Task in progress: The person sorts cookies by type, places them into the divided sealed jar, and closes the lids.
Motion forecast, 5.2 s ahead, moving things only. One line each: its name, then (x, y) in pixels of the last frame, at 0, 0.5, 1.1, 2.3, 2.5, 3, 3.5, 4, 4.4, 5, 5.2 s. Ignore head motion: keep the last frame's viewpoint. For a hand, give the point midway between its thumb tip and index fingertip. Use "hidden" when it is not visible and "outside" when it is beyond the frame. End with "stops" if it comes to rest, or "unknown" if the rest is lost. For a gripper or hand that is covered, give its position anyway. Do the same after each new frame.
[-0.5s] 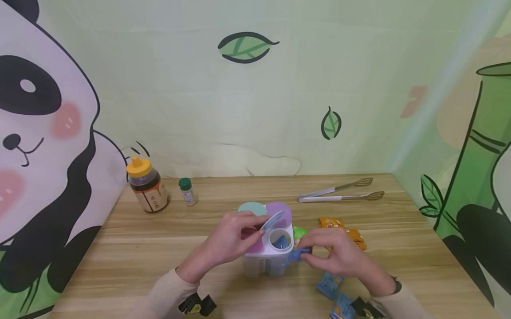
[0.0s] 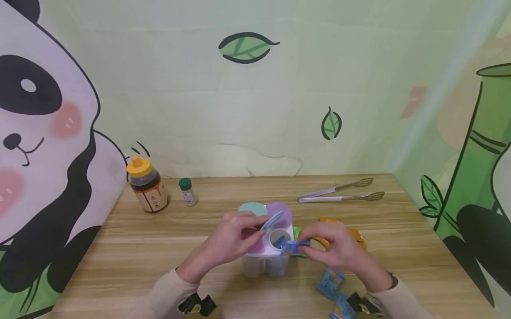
blue cookie packet: (294, 247) (289, 239) (288, 231) (280, 238) (279, 241) hidden hidden hidden hidden hidden hidden
right hand: (293, 239) (291, 232) (291, 225) (280, 232) (280, 236) (285, 236) (293, 232) (299, 237) (304, 241) (311, 251) (314, 256)

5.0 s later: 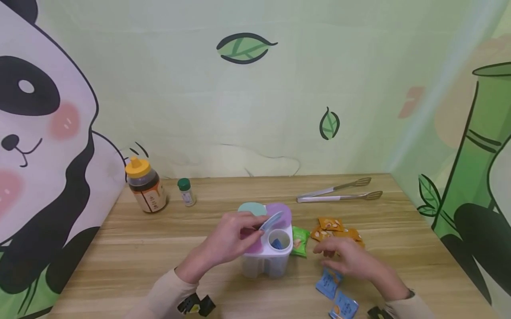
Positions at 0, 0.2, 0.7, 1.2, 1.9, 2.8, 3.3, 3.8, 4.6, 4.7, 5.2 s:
blue cookie packet: (328, 283) (328, 283) (328, 283) (327, 284) (324, 280) (319, 263) (312, 256) (306, 249) (299, 241) (298, 239) (288, 234)
right hand: (310, 251) (312, 256) (316, 266) (317, 267) (317, 267) (309, 254) (305, 245) (303, 241) (298, 229) (297, 228) (291, 226)

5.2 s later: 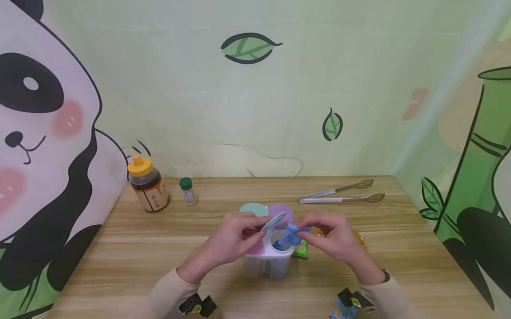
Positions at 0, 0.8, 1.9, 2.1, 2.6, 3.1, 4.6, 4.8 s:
blue cookie packet: (291, 236) (283, 237) (279, 243) (279, 244) hidden hidden hidden hidden
right hand: (293, 227) (283, 229) (284, 242) (285, 241) (290, 235) (300, 242) (319, 276) (321, 280)

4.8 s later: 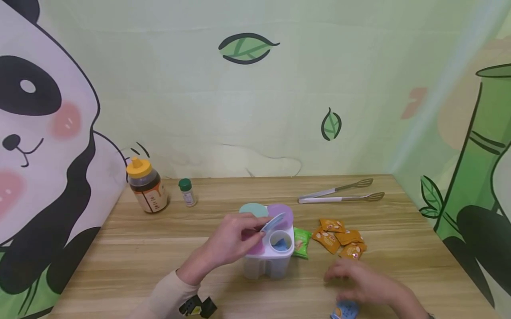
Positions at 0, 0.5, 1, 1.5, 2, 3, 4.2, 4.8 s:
blue cookie packet: (345, 310) (345, 310) (344, 308) (340, 302) (337, 291) (324, 272) (312, 256) (305, 250)
right hand: (321, 280) (327, 291) (330, 295) (326, 294) (325, 285) (318, 265) (307, 248) (304, 243)

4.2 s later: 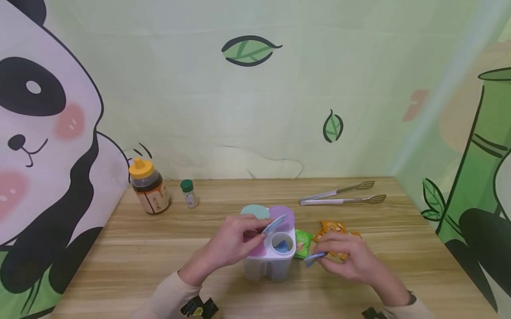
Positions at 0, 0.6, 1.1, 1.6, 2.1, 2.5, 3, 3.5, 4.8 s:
blue cookie packet: (314, 258) (307, 251) (303, 247) (295, 242) (291, 238) (286, 237) (282, 242) (281, 244) hidden
right hand: (309, 250) (306, 244) (302, 240) (299, 234) (296, 229) (293, 230) (283, 236) (282, 237) (292, 231)

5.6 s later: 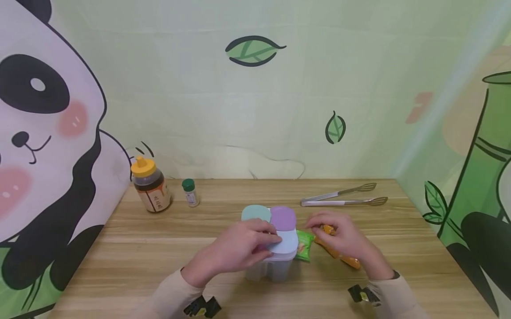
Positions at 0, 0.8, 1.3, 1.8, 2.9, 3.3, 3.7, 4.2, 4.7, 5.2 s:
pink jar lid: (259, 247) (259, 247) (259, 247) (259, 247) (259, 247) (259, 247) (259, 247) (254, 241) (252, 238) (254, 232)
left hand: (272, 241) (276, 244) (280, 245) (279, 245) (263, 243) (252, 243) (249, 242) (249, 239) (249, 237) (250, 228)
right hand: (302, 223) (309, 218) (319, 215) (321, 216) stops

